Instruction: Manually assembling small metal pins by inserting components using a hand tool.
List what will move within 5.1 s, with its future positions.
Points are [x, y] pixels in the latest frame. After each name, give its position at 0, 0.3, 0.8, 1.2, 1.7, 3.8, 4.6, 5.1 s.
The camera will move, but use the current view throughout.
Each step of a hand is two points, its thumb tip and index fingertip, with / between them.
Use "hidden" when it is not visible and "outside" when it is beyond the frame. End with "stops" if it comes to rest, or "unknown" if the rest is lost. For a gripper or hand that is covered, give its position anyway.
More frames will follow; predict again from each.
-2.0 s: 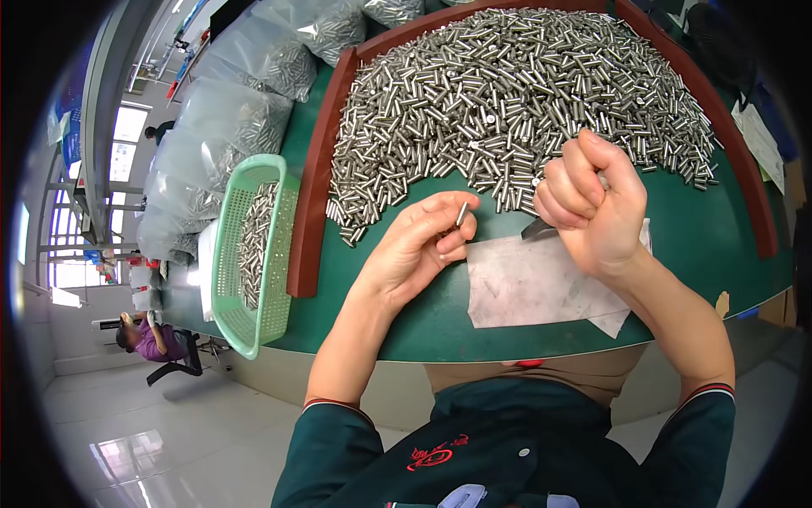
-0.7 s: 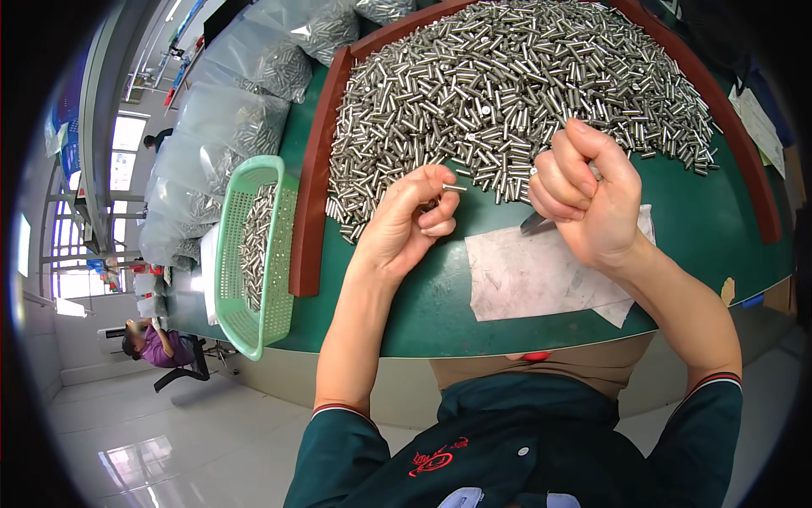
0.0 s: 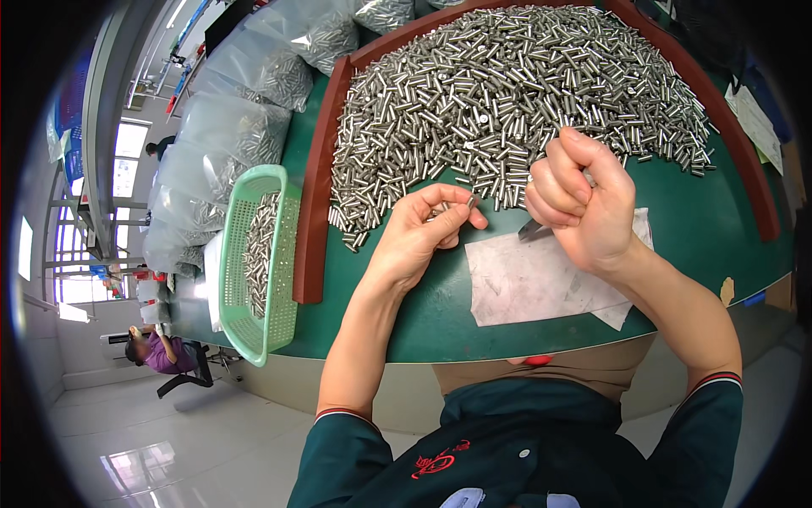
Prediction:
dark metal hand tool: [534, 231] [529, 240] [521, 254] [519, 256] [516, 259] hidden hidden [533, 230]
small metal pin: [471, 203] [470, 205] [500, 261] [500, 260] [500, 261] hidden hidden hidden
left hand: [466, 209]/[471, 201] [465, 207]/[475, 207] [488, 267]/[479, 267] [488, 266]/[478, 266] [488, 266]/[478, 267] [446, 201]/[451, 202] [442, 200]/[461, 194] [427, 177]/[430, 204]

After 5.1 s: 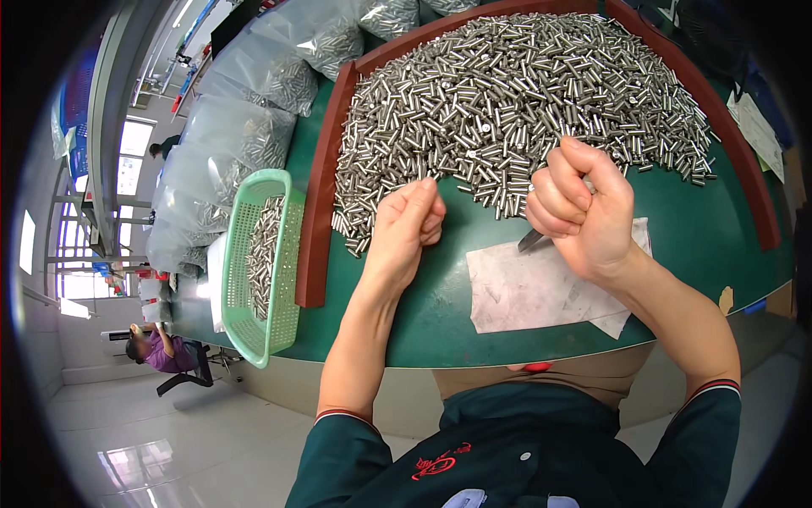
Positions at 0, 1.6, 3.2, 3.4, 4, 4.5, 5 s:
dark metal hand tool: [532, 239] [533, 239] hidden hidden [527, 252] [521, 254] [514, 257]
small metal pin: hidden hidden [453, 200] [453, 203] [494, 260] stops
left hand: [429, 185]/[432, 211] [426, 183]/[439, 209] [444, 201]/[452, 200] [444, 202]/[452, 203] [492, 267]/[482, 256] [492, 267]/[480, 262] [492, 266]/[480, 264]

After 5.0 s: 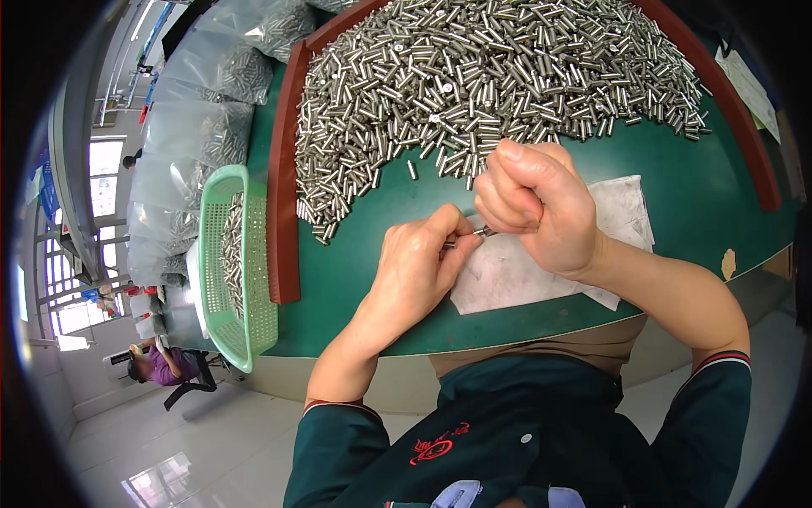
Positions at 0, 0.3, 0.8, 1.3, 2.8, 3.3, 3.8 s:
dark metal hand tool: [491, 230] [487, 232] [500, 210] hidden hidden hidden hidden
small metal pin: [477, 232] [476, 232] [459, 211] [433, 190] hidden hidden hidden
left hand: [470, 239]/[456, 238] [470, 241]/[455, 239] [450, 214]/[445, 218] [420, 185]/[443, 183] [407, 186]/[418, 185] [396, 176]/[422, 174] [202, 229]/[187, 231]
right hand: [500, 143]/[540, 209] [495, 159]/[534, 222] [536, 105]/[568, 182] unknown

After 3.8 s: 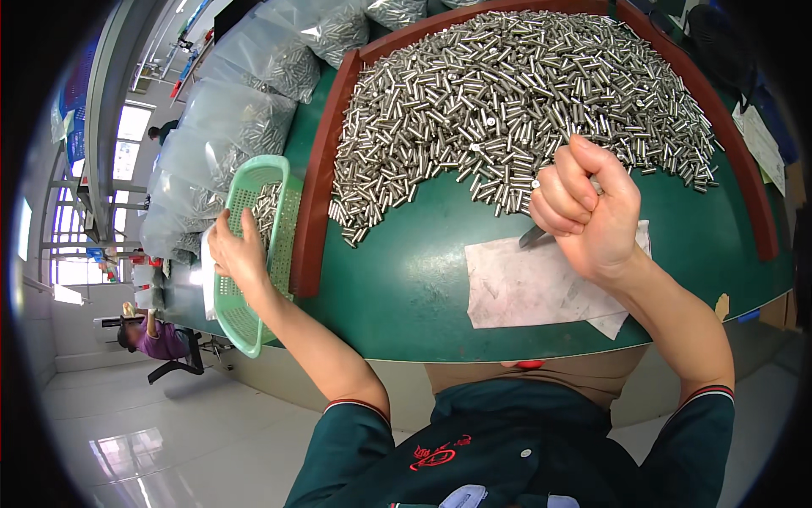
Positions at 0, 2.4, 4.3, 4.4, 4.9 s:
dark metal hand tool: hidden [522, 252] [535, 232] stops
small metal pin: hidden hidden [449, 173] [449, 174] [466, 204]
left hand: [235, 210]/[219, 210] [488, 259]/[480, 255] [441, 179]/[436, 168] [441, 180]/[435, 171] [455, 201]/[458, 199]

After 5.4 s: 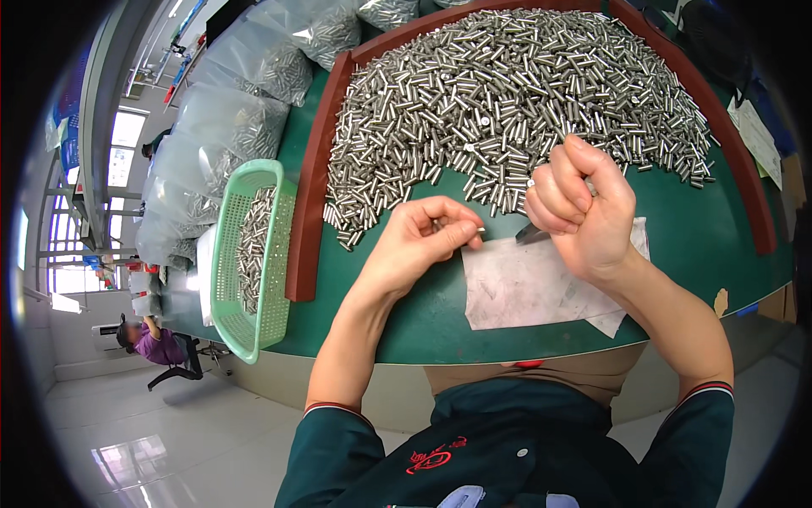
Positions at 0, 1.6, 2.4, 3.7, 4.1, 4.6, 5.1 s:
dark metal hand tool: [530, 234] hidden [514, 255] [533, 228] stops
small metal pin: hidden [461, 208] [498, 259] [444, 212] hidden hidden hidden
small metal pin: hidden hidden hidden hidden [471, 184] [459, 189] [460, 198]
left hand: [468, 225]/[474, 226] [450, 210]/[465, 206] [490, 266]/[476, 264] [435, 203]/[453, 201] [459, 194]/[455, 185] [451, 189]/[454, 197] [455, 201]/[458, 209]

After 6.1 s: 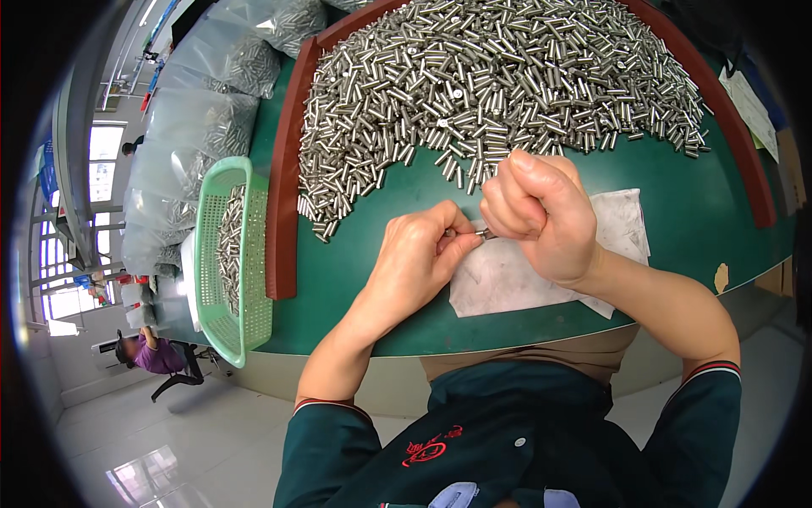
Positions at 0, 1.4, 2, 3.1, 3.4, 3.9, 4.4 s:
dark metal hand tool: [491, 232] [518, 201] [521, 202] [489, 236] [501, 221] [517, 201] hidden
small metal pin: hidden hidden [458, 198] [474, 235] [460, 221] [438, 199] hidden
left hand: [470, 240]/[456, 238] [435, 173]/[433, 175] [447, 202]/[442, 196] [459, 240]/[450, 240] [460, 238]/[450, 240] [435, 200]/[434, 204] [414, 170]/[428, 189]
right hand: [512, 152]/[541, 219] [560, 93]/[582, 159] [557, 98]/[581, 165] [504, 160]/[535, 225] [484, 198]/[500, 247] [561, 97]/[582, 167] unknown

